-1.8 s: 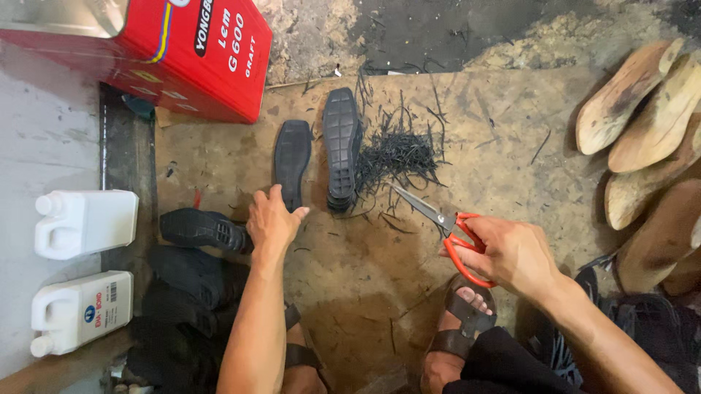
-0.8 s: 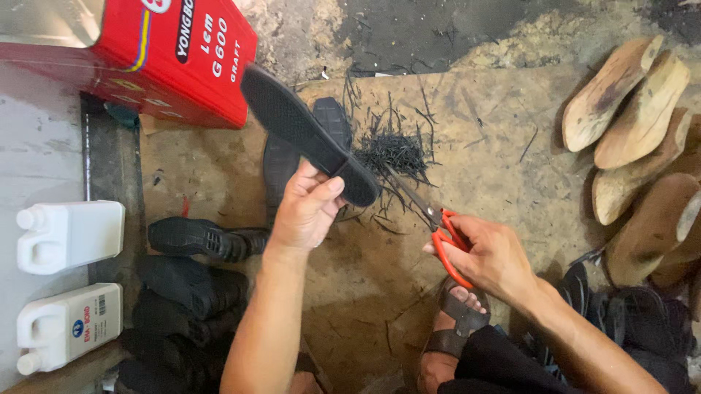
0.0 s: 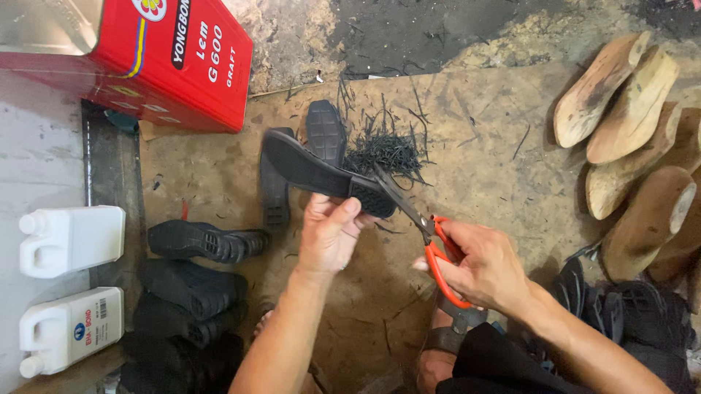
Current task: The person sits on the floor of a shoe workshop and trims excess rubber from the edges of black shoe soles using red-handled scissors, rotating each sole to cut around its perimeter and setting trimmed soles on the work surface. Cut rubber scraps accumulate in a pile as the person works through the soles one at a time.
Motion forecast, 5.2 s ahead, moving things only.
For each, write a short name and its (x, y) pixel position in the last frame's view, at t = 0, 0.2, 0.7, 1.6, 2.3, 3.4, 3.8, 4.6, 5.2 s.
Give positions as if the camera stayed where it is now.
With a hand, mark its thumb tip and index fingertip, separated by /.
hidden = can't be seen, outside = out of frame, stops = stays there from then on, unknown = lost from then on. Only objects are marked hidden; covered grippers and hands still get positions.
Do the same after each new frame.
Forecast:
red-handled scissors: (427, 230) (427, 238) (430, 245) (421, 242) (425, 236) (424, 235) (424, 238) (427, 234) (430, 230)
black rubber shoe sole: (326, 177) (307, 166) (312, 170) (328, 180) (362, 200) (369, 199) (371, 203) stops
left hand: (352, 204)/(350, 181) (343, 207)/(341, 177) (329, 194)/(330, 174) (339, 193)/(340, 179) (373, 213)/(372, 191) (340, 193)/(330, 169) (346, 198)/(339, 175) (350, 199)/(344, 175) (350, 200)/(345, 175)
right hand: (418, 264)/(444, 242) (425, 278)/(450, 256) (430, 281)/(448, 259) (417, 277)/(430, 256) (420, 269)/(435, 258) (417, 264)/(441, 245) (415, 270)/(437, 243) (421, 264)/(448, 254) (423, 264)/(446, 248)

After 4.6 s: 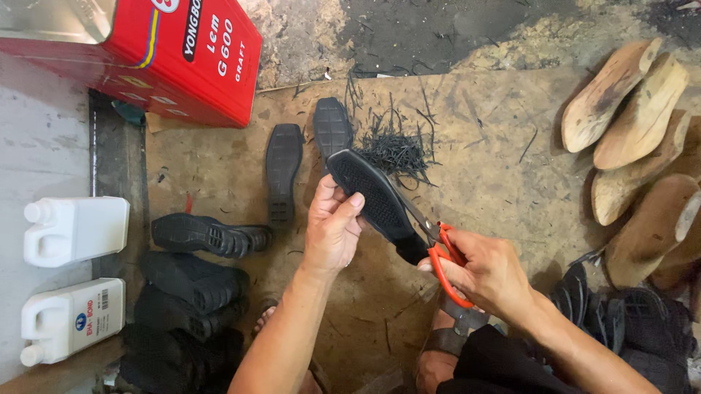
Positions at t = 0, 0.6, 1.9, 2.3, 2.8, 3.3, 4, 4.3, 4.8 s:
red-handled scissors: (432, 235) (435, 231) (442, 233) (439, 236) (437, 241) (446, 222) (448, 219) (430, 227) (432, 228)
black rubber shoe sole: (380, 206) (377, 204) (373, 214) (362, 219) (369, 221) (412, 255) (338, 177) (341, 179) (347, 183)
left hand: (357, 198)/(351, 173) (356, 198)/(352, 173) (360, 212)/(366, 183) (353, 216)/(364, 187) (360, 217)/(372, 191) (404, 253)/(425, 227) (359, 200)/(358, 183) (354, 201)/(355, 184) (362, 206)/(362, 189)
right hand: (425, 265)/(452, 255) (428, 265)/(451, 250) (440, 269)/(455, 257) (437, 273)/(452, 249) (430, 275)/(452, 256) (436, 257)/(441, 249) (431, 253)/(439, 234) (416, 260)/(448, 237) (418, 262)/(441, 237)

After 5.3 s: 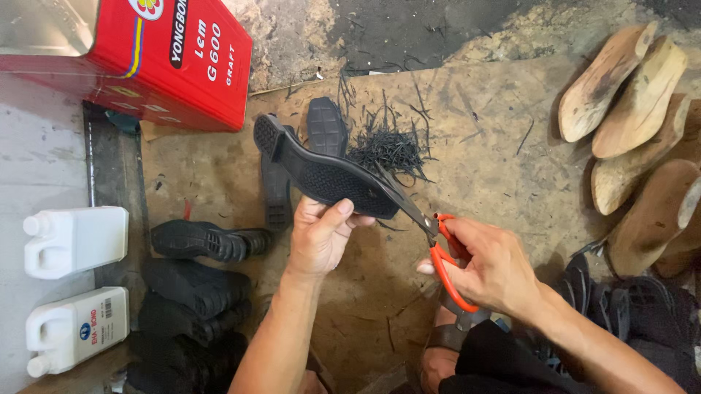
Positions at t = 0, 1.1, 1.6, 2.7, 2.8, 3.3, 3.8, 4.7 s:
red-handled scissors: (430, 230) (429, 243) (425, 243) (426, 244) (427, 247) (424, 248) (430, 251) (425, 224)
black rubber shoe sole: (322, 175) (322, 172) (342, 186) (358, 203) (359, 206) (355, 204) (385, 220) (389, 214)
left hand: (346, 202)/(349, 181) (326, 190)/(330, 163) (354, 210)/(348, 172) (363, 213)/(360, 189) (364, 214)/(362, 188) (360, 209)/(359, 183) (389, 223)/(391, 203) (365, 211)/(369, 192)
right hand: (423, 270)/(446, 238) (425, 276)/(455, 262) (425, 278)/(443, 256) (421, 281)/(434, 254) (421, 283)/(434, 258) (422, 282)/(420, 252) (423, 265)/(418, 249) (415, 264)/(441, 233)

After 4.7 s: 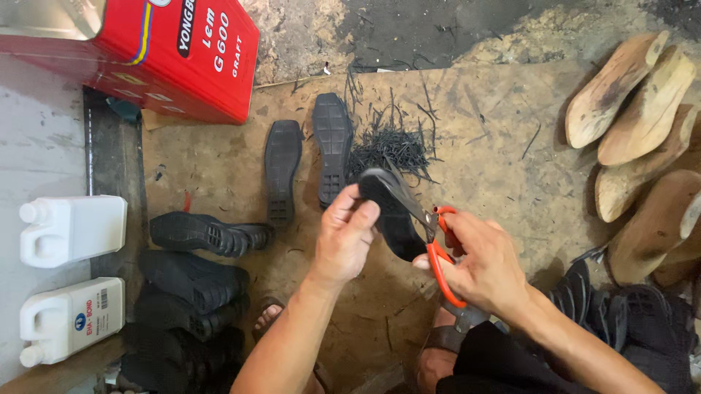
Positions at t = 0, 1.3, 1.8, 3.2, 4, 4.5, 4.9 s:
black rubber shoe sole: (394, 214) (345, 241) (354, 252) (276, 163) stops
black rubber shoe sole: (333, 148) (333, 148) (333, 148) (333, 146) (303, 123) (334, 153) (324, 149)
left hand: (370, 210)/(375, 191) (312, 177)/(363, 163) (348, 188)/(395, 215) (338, 190)/(315, 169) (335, 170)/(341, 145) (355, 188)/(355, 160) (344, 193)/(347, 166)
right hand: (418, 266)/(445, 235) (432, 256)/(458, 234) (440, 254)/(459, 224) (430, 250)/(457, 243) (429, 243)/(448, 227) (415, 254)/(446, 237) (420, 265)/(437, 249)

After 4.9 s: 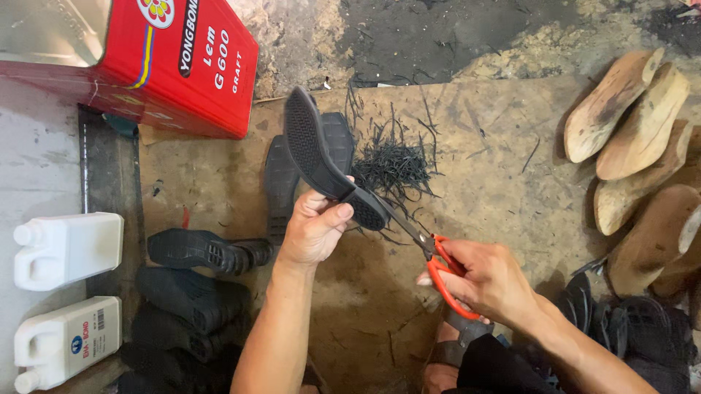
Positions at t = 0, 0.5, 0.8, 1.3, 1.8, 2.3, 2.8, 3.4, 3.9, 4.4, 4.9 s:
red-handled scissors: (427, 244) (426, 233) (429, 235) (435, 240) (453, 219) (484, 162) (454, 137) (394, 202) (395, 202) (390, 195) (392, 196)
black rubber shoe sole: (328, 170) (330, 174) (328, 170) (333, 161) (356, 147) (397, 114) (321, 84) (319, 124) (312, 122) (331, 139) (314, 139)
left hand: (346, 209)/(349, 182) (351, 192)/(355, 174) (348, 194)/(344, 170) (350, 195)/(350, 166) (380, 193)/(383, 171) (378, 116)/(376, 77) (331, 115)/(323, 74) (327, 147)/(326, 104) (320, 146)/(320, 103) (337, 162)/(338, 119) (323, 166)/(330, 120)
right hand: (423, 281)/(439, 265) (416, 269)/(447, 250) (420, 271)/(449, 256) (430, 275)/(443, 238) (438, 252)/(449, 231) (466, 203)/(478, 185) (431, 161)/(428, 166) (392, 223)/(397, 205) (380, 234)/(393, 216) (388, 224)/(398, 214) (380, 238)/(402, 229)

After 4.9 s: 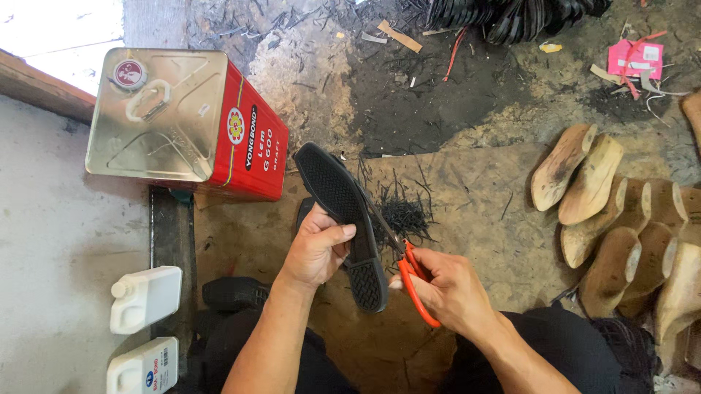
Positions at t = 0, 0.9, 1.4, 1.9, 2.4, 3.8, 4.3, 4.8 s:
red-handled scissors: (401, 248) (402, 244) (401, 247) (405, 249) (409, 242) (420, 245) (431, 212) (420, 229)
black rubber shoe sole: (348, 217) (354, 219) (354, 207) (356, 211) (367, 219) (357, 241) (399, 224) (337, 191)
left hand: (351, 230)/(354, 197) (349, 226)/(359, 201) (342, 210)/(343, 185) (340, 209)/(343, 186) (360, 223)/(367, 201) (357, 242)/(368, 219) (367, 248)/(381, 255) (348, 207)/(350, 187)
right hand: (394, 281)/(410, 272) (395, 281)/(413, 269) (391, 277)/(415, 269) (391, 279)/(420, 264) (394, 270)/(420, 263) (413, 275)/(425, 270) (406, 238)/(413, 230) (398, 256)/(410, 246)

